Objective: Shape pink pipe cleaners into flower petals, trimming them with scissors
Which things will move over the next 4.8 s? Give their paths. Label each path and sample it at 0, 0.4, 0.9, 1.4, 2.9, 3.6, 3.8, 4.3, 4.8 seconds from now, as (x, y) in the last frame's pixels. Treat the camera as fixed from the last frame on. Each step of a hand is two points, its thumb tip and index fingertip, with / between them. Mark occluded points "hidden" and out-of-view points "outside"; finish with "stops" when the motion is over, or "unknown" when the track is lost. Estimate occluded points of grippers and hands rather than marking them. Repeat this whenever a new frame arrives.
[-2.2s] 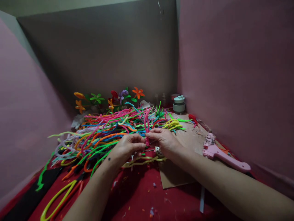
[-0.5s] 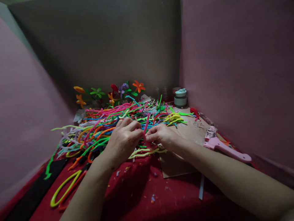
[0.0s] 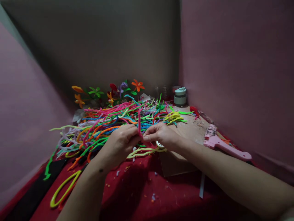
left hand: (143, 137)/(141, 141) (143, 137)/(143, 139) (144, 135)/(141, 139) (140, 135)/(143, 131) (142, 131)/(143, 136) (142, 131)/(142, 136) (143, 131)/(142, 135) (143, 132)/(141, 135) (145, 130)/(143, 132)
right hand: (144, 140)/(145, 142) (145, 139)/(145, 140) (147, 136)/(146, 141) (144, 135)/(145, 137) (146, 133)/(146, 136) (144, 136)/(146, 142) (145, 136)/(146, 141) (143, 136)/(146, 141) (141, 137)/(146, 142)

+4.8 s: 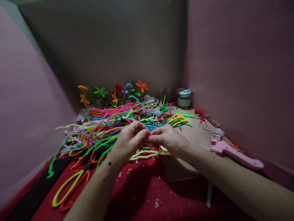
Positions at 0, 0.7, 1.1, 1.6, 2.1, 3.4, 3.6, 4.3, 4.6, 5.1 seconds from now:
pink pipe cleaner: (149, 134) (148, 133) (148, 135) (150, 135) (154, 128) (158, 128) (156, 128) (153, 129) stops
left hand: (149, 131)/(148, 133) (148, 128)/(146, 132) (148, 129)/(147, 133) (151, 129)/(149, 133) (159, 134)/(155, 144) (155, 137)/(159, 137) (152, 133)/(155, 136) (152, 137)/(153, 143) (151, 141)/(153, 143) (154, 136)/(152, 131)
right hand: (146, 139)/(150, 144) (146, 136)/(147, 144) (145, 136)/(150, 147) (149, 134)/(155, 139) (152, 129)/(153, 129) (156, 124)/(159, 124) (155, 128)/(156, 128) (152, 132)/(154, 136) (150, 134)/(153, 137) (151, 133)/(152, 135)

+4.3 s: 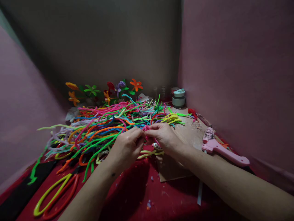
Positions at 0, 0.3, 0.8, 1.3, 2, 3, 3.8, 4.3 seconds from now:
left hand: (144, 138)/(145, 144) (143, 141)/(146, 144) (146, 137)/(145, 132) (149, 136)/(143, 126) (146, 139)/(146, 121) (146, 134)/(146, 135) (140, 130)/(139, 132) (146, 132)/(145, 133)
right hand: (145, 133)/(147, 137) (143, 134)/(146, 137) (144, 134)/(145, 135) (143, 133)/(145, 135) (146, 131)/(148, 132) (145, 133)/(146, 132) (142, 135)/(147, 140) (146, 125)/(150, 125)

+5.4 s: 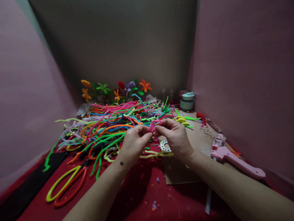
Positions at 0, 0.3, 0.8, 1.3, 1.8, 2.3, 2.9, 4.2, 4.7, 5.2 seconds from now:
pink pipe cleaner: (153, 127) (153, 127) (152, 126) (152, 128) (156, 128) (157, 130) (154, 131) (147, 137) (147, 138) (149, 134)
left hand: (154, 134)/(153, 134) (153, 133)/(153, 132) (154, 130)/(153, 132) (156, 134)/(155, 135) (158, 137)/(157, 137) (155, 138)/(158, 139) (158, 136)/(157, 140) (148, 133)/(149, 140) (147, 132)/(147, 136) (149, 132)/(149, 135)
right hand: (156, 126)/(158, 126) (152, 130)/(155, 132) (156, 124)/(155, 130) (154, 129)/(157, 129) (154, 129)/(156, 129) (155, 128)/(157, 131) (155, 126)/(156, 132) (149, 140)/(153, 147) (147, 139)/(149, 145) (146, 136)/(152, 142)

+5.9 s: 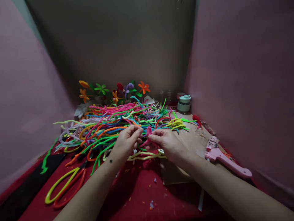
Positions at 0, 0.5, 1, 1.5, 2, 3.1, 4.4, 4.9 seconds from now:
pink pipe cleaner: (148, 137) (154, 132) (154, 134) (150, 132) (148, 138) (149, 144) (156, 130) (153, 133)
left hand: (144, 130)/(143, 134) (157, 137)/(157, 140) (161, 141)/(161, 142) (148, 134)/(147, 131) (151, 139)/(149, 138) (148, 135)/(146, 141) (146, 132)/(145, 130) (153, 139)/(152, 137)
right hand: (147, 135)/(150, 140) (154, 130)/(153, 133) (153, 131)/(156, 135) (150, 135)/(153, 141) (149, 145)/(151, 148) (150, 139)/(151, 146) (154, 131)/(155, 132) (155, 131)/(156, 133)

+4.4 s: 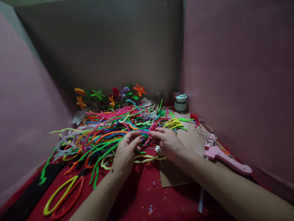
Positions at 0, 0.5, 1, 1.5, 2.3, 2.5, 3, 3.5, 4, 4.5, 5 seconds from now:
pink pipe cleaner: (151, 132) (148, 136) (147, 137) (144, 138) (146, 137) (147, 136) (147, 139) (148, 139) (149, 139) (145, 141) (146, 143)
left hand: (142, 135)/(141, 133) (148, 142)/(148, 140) (147, 140)/(146, 143) (146, 140)/(144, 145) (146, 140)/(145, 146) (147, 141)/(146, 144) (145, 142)/(145, 144) (143, 140)/(146, 140) (146, 146)/(146, 151) (138, 137)/(143, 142) (146, 147)/(145, 158)
right hand: (149, 133)/(151, 135) (150, 134)/(151, 135) (150, 131)/(149, 136) (147, 136)/(145, 135) (146, 139)/(146, 138) (146, 138)/(149, 140) (148, 143)/(152, 149) (147, 138)/(149, 144) (149, 140)/(150, 146) (146, 138)/(147, 141) (148, 139)/(148, 144)

